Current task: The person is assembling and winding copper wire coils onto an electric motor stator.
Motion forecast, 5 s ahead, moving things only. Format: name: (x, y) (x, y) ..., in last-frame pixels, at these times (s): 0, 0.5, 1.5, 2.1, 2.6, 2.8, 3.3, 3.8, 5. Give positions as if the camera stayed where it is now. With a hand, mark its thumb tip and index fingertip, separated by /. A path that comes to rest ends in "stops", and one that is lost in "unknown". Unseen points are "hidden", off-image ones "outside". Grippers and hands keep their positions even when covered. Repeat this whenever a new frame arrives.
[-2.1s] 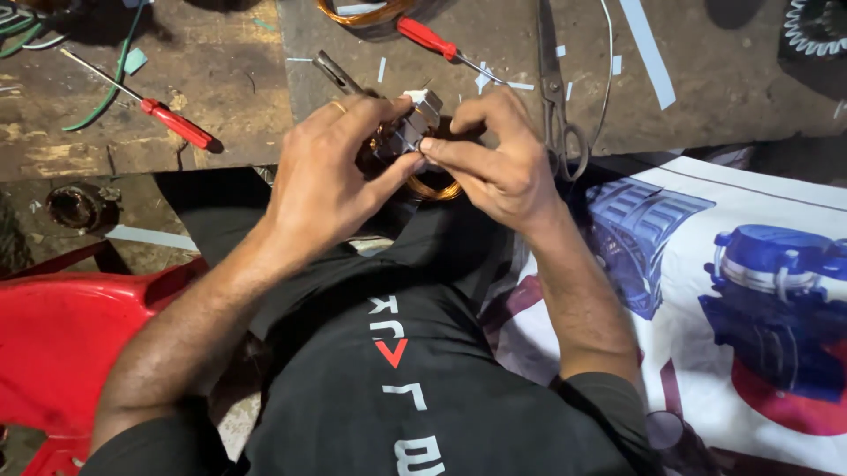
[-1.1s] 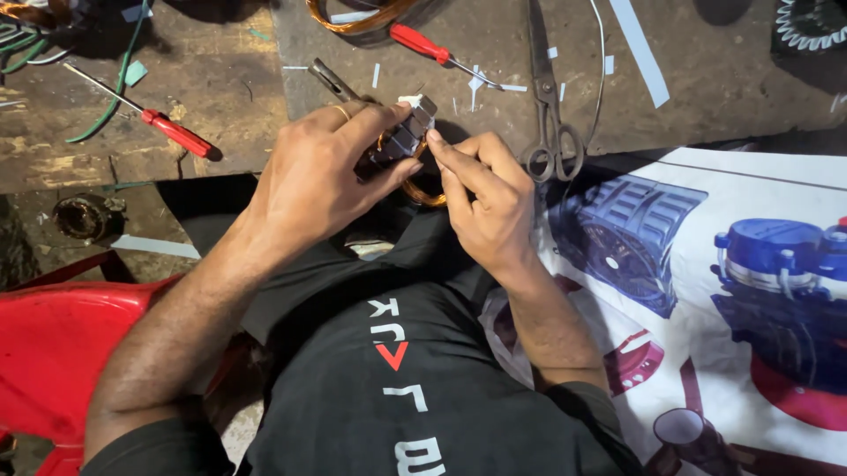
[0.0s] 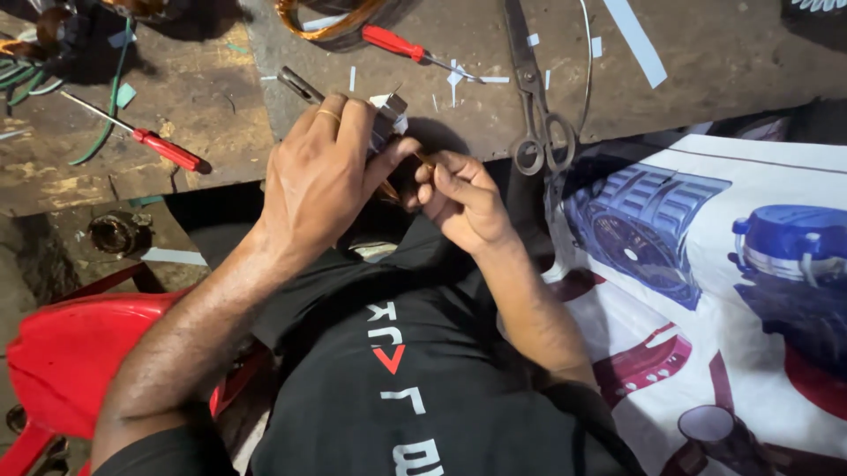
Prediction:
small copper wire coil: (413, 175) (414, 175) (422, 136) (399, 147) (397, 142) (399, 139) (399, 138) (394, 142) (389, 145)
left hand: (408, 144)/(364, 122) (416, 139)/(366, 129) (394, 120)/(358, 126) (365, 125)/(366, 98) (393, 167)/(396, 143) (391, 155)/(396, 137) (389, 158)/(389, 140) (381, 165)/(380, 141) (379, 167)/(377, 144)
right hand: (448, 170)/(430, 171) (450, 171)/(435, 178) (459, 173)/(434, 123) (401, 177)/(399, 164) (403, 174)/(397, 162) (402, 169)/(398, 156) (410, 162)/(408, 152) (404, 168)/(403, 156) (401, 164)/(400, 154)

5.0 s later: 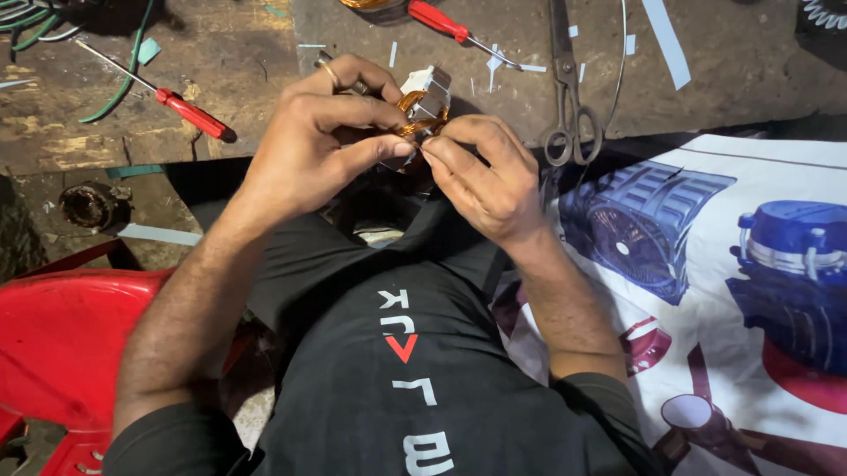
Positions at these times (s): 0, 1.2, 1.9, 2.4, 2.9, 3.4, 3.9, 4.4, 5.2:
small copper wire coil: (417, 127) (414, 130) (412, 133) (411, 126) (404, 127) (406, 135) (403, 120) (402, 116) (412, 110)
left hand: (405, 149)/(405, 125) (396, 150)/(400, 124) (397, 149)/(400, 130) (397, 141)/(398, 124) (394, 142)/(392, 120) (391, 150)/(393, 127) (394, 129)/(384, 123) (393, 124)/(379, 120) (399, 120)/(385, 114)

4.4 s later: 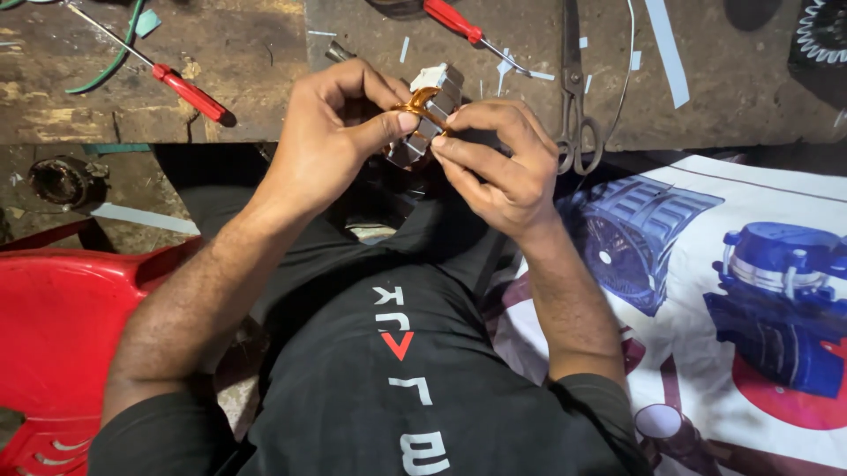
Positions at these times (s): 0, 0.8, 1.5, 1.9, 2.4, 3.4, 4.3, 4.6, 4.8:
motor stator with metal shaft: (425, 111) (430, 109) (441, 97) (440, 88) (441, 91) (441, 110) (440, 104) stops
small copper wire coil: (421, 111) (431, 106) (439, 104) (440, 98) (441, 101) (441, 108) (431, 107) stops
left hand: (411, 119)/(397, 114) (417, 115)/(403, 108) (424, 112)/(413, 102) (424, 111)/(411, 103) (425, 114)/(412, 104) (423, 121)/(412, 110) (413, 113)/(404, 95) (413, 117)/(413, 83) (412, 116)/(422, 81)
right hand: (436, 149)/(440, 140) (441, 146)/(446, 134) (468, 138)/(473, 122) outside outside (456, 150)/(458, 132) (460, 148)/(464, 127) (509, 111)/(518, 98) (477, 130)/(472, 106)

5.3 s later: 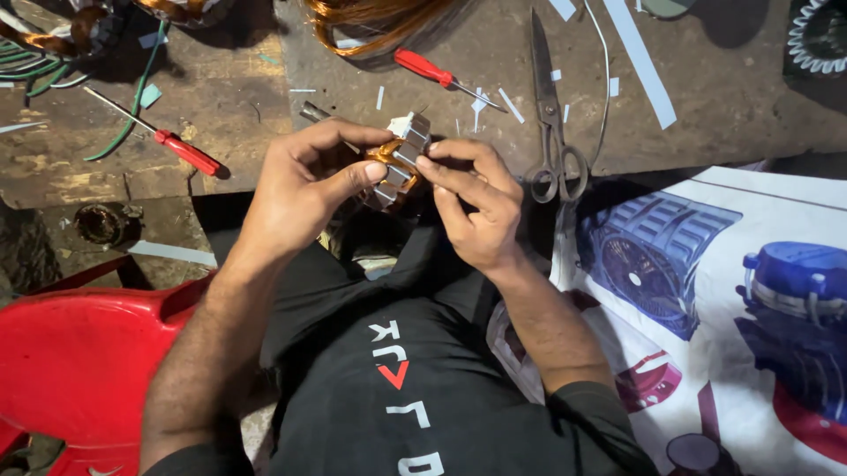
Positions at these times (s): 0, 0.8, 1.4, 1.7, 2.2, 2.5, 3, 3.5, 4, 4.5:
red-handled screwdriver: (438, 75) (553, 125) (474, 230) (477, 236) (476, 238) (478, 245) (481, 243) (485, 243) (474, 245) (485, 238)
left hand: (381, 169)/(386, 136) (381, 167)/(380, 140) (385, 169)/(384, 141) (386, 169)/(385, 141) (386, 170)/(385, 141) (385, 169)/(384, 142) (386, 169)/(383, 141) (387, 167)/(383, 141) (387, 166)/(377, 157) (385, 168)/(370, 160)
right hand: (438, 176)/(427, 161) (509, 132)/(548, 107) (439, 214)/(445, 218) (443, 221)/(442, 227) (443, 220)/(444, 228) (446, 228)/(444, 235) (450, 225)/(451, 234) (454, 226)/(456, 235) (442, 224)/(441, 230) (451, 216)/(448, 224)

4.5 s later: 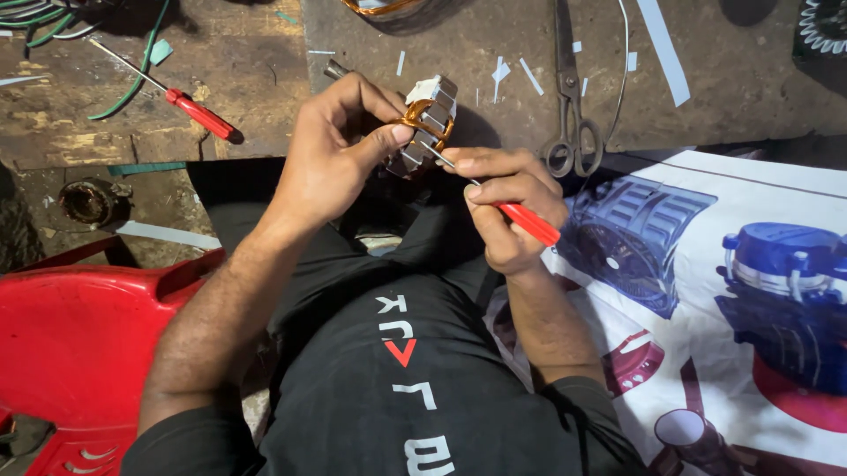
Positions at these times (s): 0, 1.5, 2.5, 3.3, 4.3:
red-handled screwdriver: (508, 208) (474, 203) (468, 205) (471, 205) (451, 209)
right hand: (476, 183)/(475, 190) (434, 158)/(435, 147) (435, 158)/(442, 149) (433, 162)/(434, 152) (437, 166)/(428, 150)

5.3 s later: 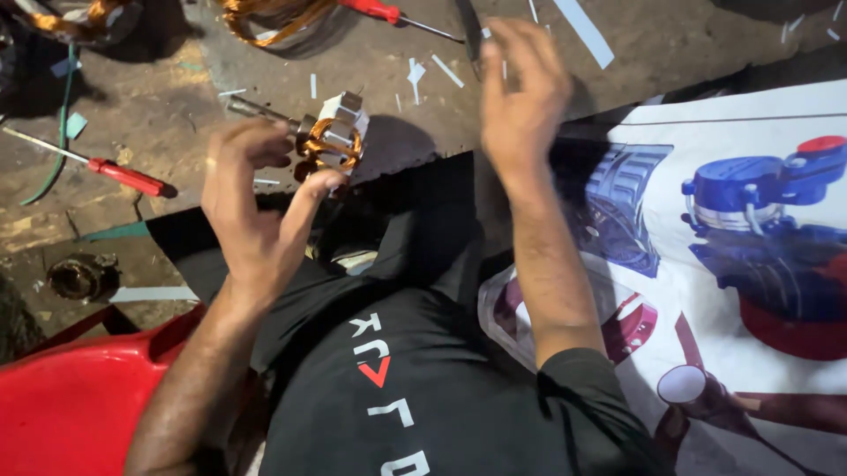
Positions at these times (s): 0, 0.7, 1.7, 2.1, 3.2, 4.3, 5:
large metal scissors: (472, 40) (472, 40) (487, 57) (509, 173) (480, 153) (496, 175) (447, 185)
long white insulation paper strip: (580, 26) (567, 31) (522, 35) outside (523, 2) outside outside
small white paper piece: hidden hidden hidden hidden hidden (478, 119) (437, 121)
left hand: (341, 175)/(281, 138) (473, 239)/(475, 220) (496, 108)/(495, 76) (502, 61)/(504, 39) (473, 77)/(477, 55) (468, 134)/(474, 112) (437, 132)/(439, 105)
right hand: (490, 46)/(498, 19) (604, 117)/(607, 102) (512, 135)/(511, 122) (473, 220)/(478, 218) (448, 211)/(468, 197) (446, 235)/(465, 215) (414, 245)/(439, 225)

